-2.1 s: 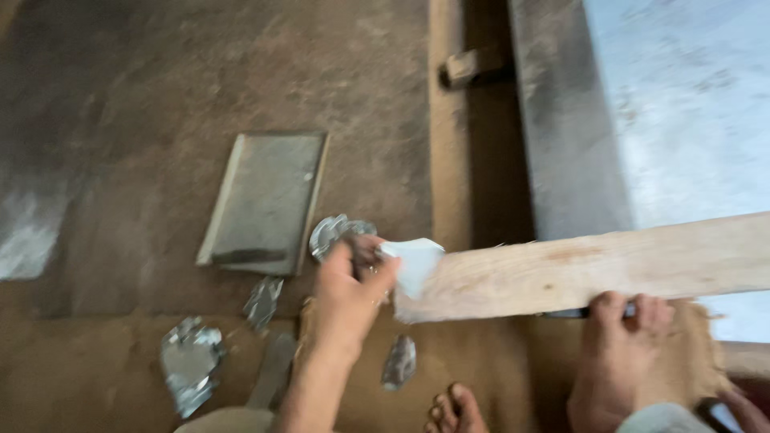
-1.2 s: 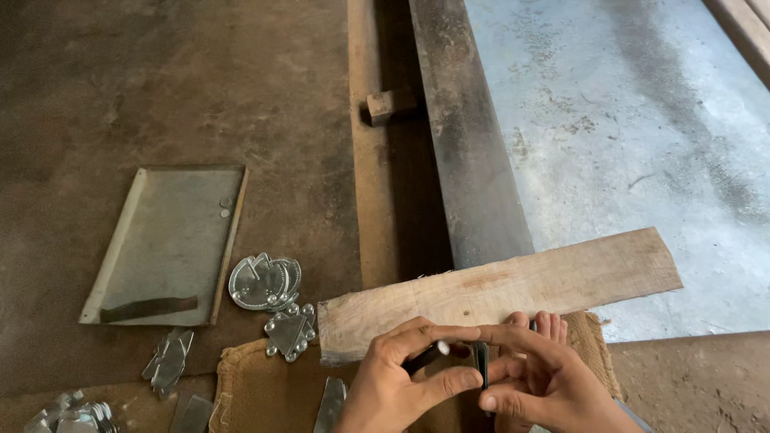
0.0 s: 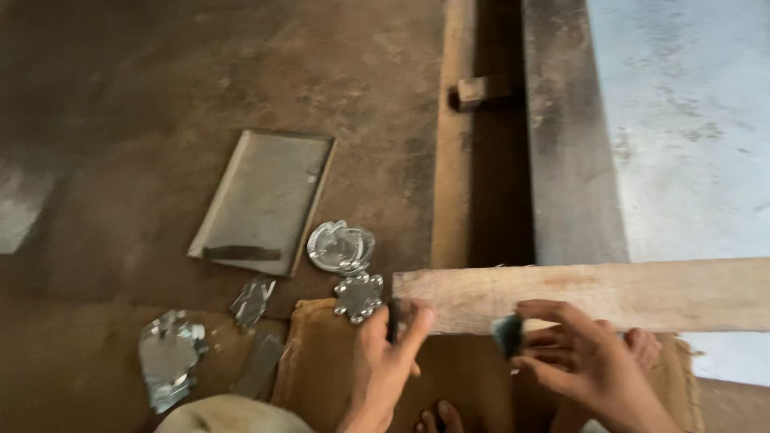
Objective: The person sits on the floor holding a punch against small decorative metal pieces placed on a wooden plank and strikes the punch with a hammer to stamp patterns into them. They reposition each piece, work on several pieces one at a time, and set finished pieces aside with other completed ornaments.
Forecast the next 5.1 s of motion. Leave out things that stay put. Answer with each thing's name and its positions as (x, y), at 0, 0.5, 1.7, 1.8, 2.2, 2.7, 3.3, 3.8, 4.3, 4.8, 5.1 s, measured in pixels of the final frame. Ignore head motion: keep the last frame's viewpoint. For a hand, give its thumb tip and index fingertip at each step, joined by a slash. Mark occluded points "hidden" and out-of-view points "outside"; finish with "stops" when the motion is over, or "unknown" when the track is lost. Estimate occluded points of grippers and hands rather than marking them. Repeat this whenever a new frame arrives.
steel punch: (393, 321) (328, 316) (575, 262) (580, 265) (580, 273) (551, 301) (535, 274) (526, 270) (524, 257) (594, 280) (605, 297)
triangular shiny metal piece: (509, 337) (562, 316) (570, 313) (570, 313) (570, 313) (573, 310) (592, 303) (577, 307) (572, 306) (605, 318) (605, 318)
left hand: (434, 314)/(430, 317) (350, 303)/(339, 312) (581, 279)/(584, 258) (586, 283)/(591, 260) (582, 284)/(591, 261) (563, 316)/(551, 277) (586, 306)/(569, 278) (559, 284)/(543, 275) (552, 258)/(532, 252) (602, 294)/(611, 280) (608, 312)/(621, 295)
right hand: (521, 367)/(514, 312) (556, 342)/(552, 276) (557, 337)/(577, 357) (656, 431)/outside (748, 403)/(758, 342) outside (586, 358)/(598, 308) (596, 332)/(597, 295) (583, 334)/(575, 318) (664, 425)/(685, 408) (591, 401)/(609, 398)

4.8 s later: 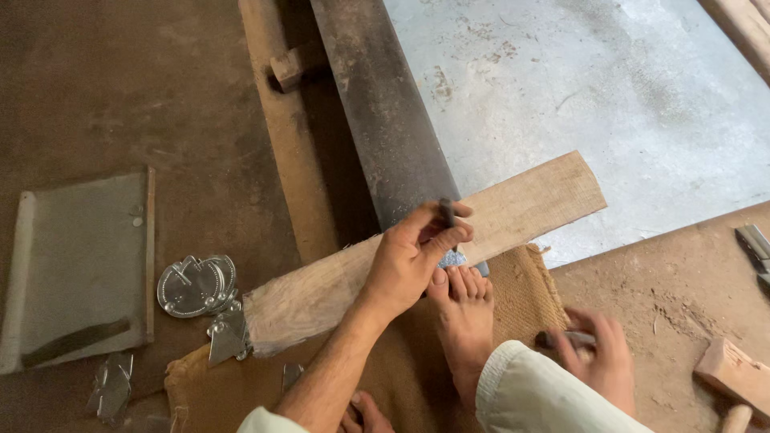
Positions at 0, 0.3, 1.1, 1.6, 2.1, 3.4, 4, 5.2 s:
steel punch: (450, 221) (466, 232) (473, 236) (474, 235) (474, 231) (460, 232) (454, 230) (449, 220)
wooden-handled hammer: (570, 345) (577, 349) (557, 210) (533, 223) (619, 205) (505, 224) (502, 225) (581, 207)
left hand: (459, 232)/(464, 216) (472, 245)/(477, 225) (476, 252)/(479, 229) (477, 246)/(481, 225) (475, 241)/(481, 217) (464, 239)/(470, 219) (461, 235)/(465, 218) (452, 233)/(455, 211)
right hand: (550, 315)/(560, 294) (497, 319)/(511, 309) (603, 286)/(592, 227) (587, 278)/(574, 224) (625, 285)/(642, 228) (567, 287)/(562, 234) (561, 283)/(557, 229) (578, 285)/(578, 227)

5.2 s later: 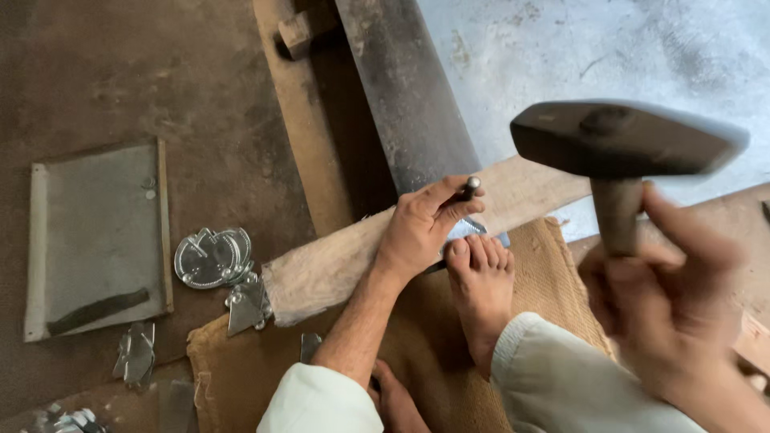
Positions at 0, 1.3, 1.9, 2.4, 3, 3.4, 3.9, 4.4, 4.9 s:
steel punch: (467, 192) (399, 194) (404, 186) (460, 189) (463, 191) (466, 190) stops
wooden-handled hammer: (617, 174) (554, 222) (550, 214) (544, 199) (551, 163) (571, 166) (559, 141) (527, 155) (518, 167)
left hand: (469, 206)/(473, 184) (437, 192)/(422, 189) (419, 183)/(419, 173) (468, 202)/(467, 179) stops
right hand: (603, 258)/(607, 197) (583, 292)/(582, 232) (577, 297)/(579, 240) (582, 287)/(579, 221) (598, 256)/(589, 184) (594, 261)/(591, 188) (604, 238)/(602, 171) (596, 252)/(577, 183) (584, 247)/(565, 184)

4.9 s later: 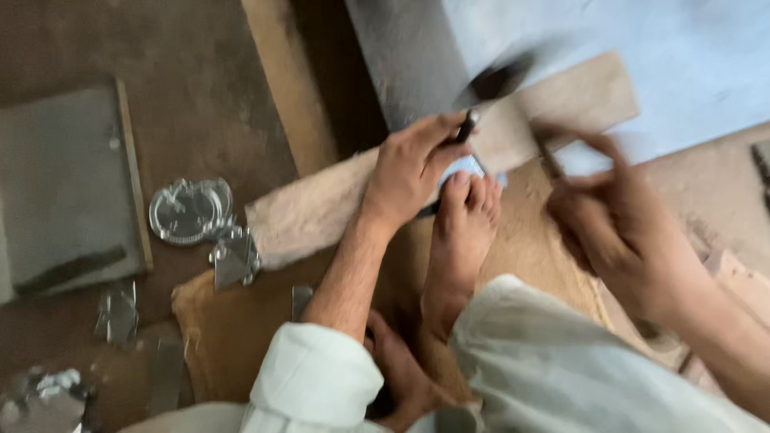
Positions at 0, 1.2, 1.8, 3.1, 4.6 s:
steel punch: (464, 129) (455, 138) (454, 143) (439, 123) (317, 284)
wooden-handled hammer: (520, 99) (561, 76) (578, 64) (542, 139) (555, 267)
triangular shiny metal piece: (462, 168) (462, 168) (462, 168) (462, 168) (351, 297)
left hand: (463, 148)/(466, 118) (460, 153)/(456, 126) (458, 157)/(454, 133) (454, 143)/(450, 123) (335, 281)/(326, 279)
right hand: (584, 183)/(568, 116) (625, 205)/(619, 123) (628, 203)/(634, 117) (596, 238)/(585, 170) (580, 192)/(565, 190)

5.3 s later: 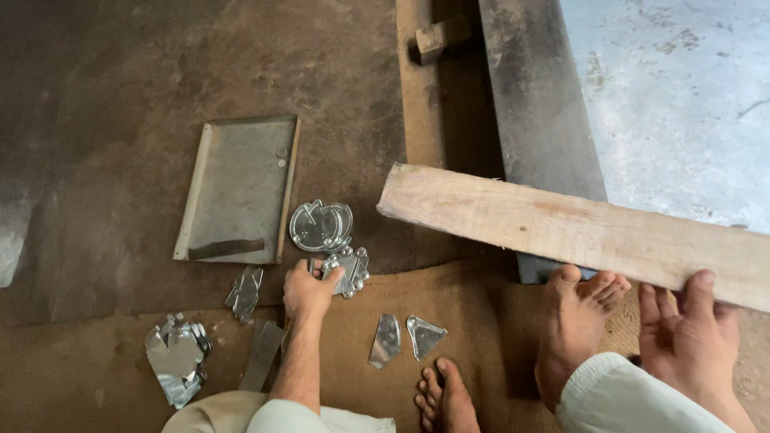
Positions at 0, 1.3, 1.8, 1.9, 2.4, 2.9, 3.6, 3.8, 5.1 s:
steel punch: (309, 268) (379, 282) (455, 267) (474, 262) (531, 219) (531, 209) (534, 241) (478, 187) (545, 177)
wooden-handled hammer: (659, 371) (659, 371) (659, 371) (659, 371) (659, 371) (659, 371) (659, 371) (659, 371) (722, 242)
light wooden plank: (584, 233) (566, 211) stops
triangular shiny metal piece: (340, 272) (428, 297) (499, 284) (516, 274) (571, 229) (558, 231) stops
left hand: (343, 268)/(322, 265) (414, 290)/(399, 282) (487, 270)/(478, 256) (497, 265)/(489, 238) (559, 221)/(556, 204) (556, 217)/(542, 202) (541, 257)/(536, 231) (526, 188)/(517, 183) (567, 187)/(560, 180)
right hand: (713, 267)/(710, 256) (518, 344)/(510, 280) (525, 319)/(513, 259) (532, 308)/(528, 249) (580, 259)/(581, 216) (580, 248)/(574, 229) (579, 275)/(572, 256) (597, 293)/(600, 262) (690, 320)/(704, 330)

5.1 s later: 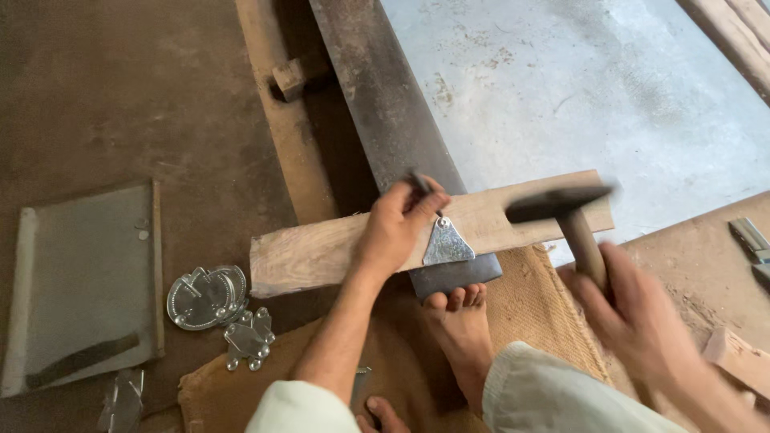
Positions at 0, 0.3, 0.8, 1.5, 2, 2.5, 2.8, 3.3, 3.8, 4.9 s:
steel punch: (426, 194) (437, 241) (412, 236) (412, 207) (415, 220) (370, 213) (460, 229) (478, 239) (482, 246) (480, 237)
wooden-handled hammer: (570, 224) (562, 334) (601, 338) (601, 338) (601, 338) (601, 338) (576, 323) (602, 307) (574, 248) (608, 231)
light wooden plank: (434, 232) (434, 232) (434, 232) (434, 232) (440, 242) (440, 258) stops
triangular shiny metal piece: (446, 244) (449, 243) (459, 244) (440, 237) (443, 245) (451, 260) (474, 266) stops
left hand: (446, 199)/(440, 194) (448, 259)/(429, 213) (460, 247)/(440, 239) (433, 212)/(419, 210) (439, 236)/(427, 213) (405, 204)/(403, 205) (467, 240)/(472, 223) (486, 253)/(487, 240) (489, 257)/(491, 242) (484, 250)/(487, 232)
right hand: (570, 289)/(582, 294) (560, 373)/(564, 350) (469, 283)/(471, 234) (469, 256)/(457, 239) (465, 262)/(462, 250) (493, 294)/(479, 277) (565, 329)/(585, 305) (599, 365)/(618, 351) (599, 320)/(596, 249) (624, 298)/(622, 230)

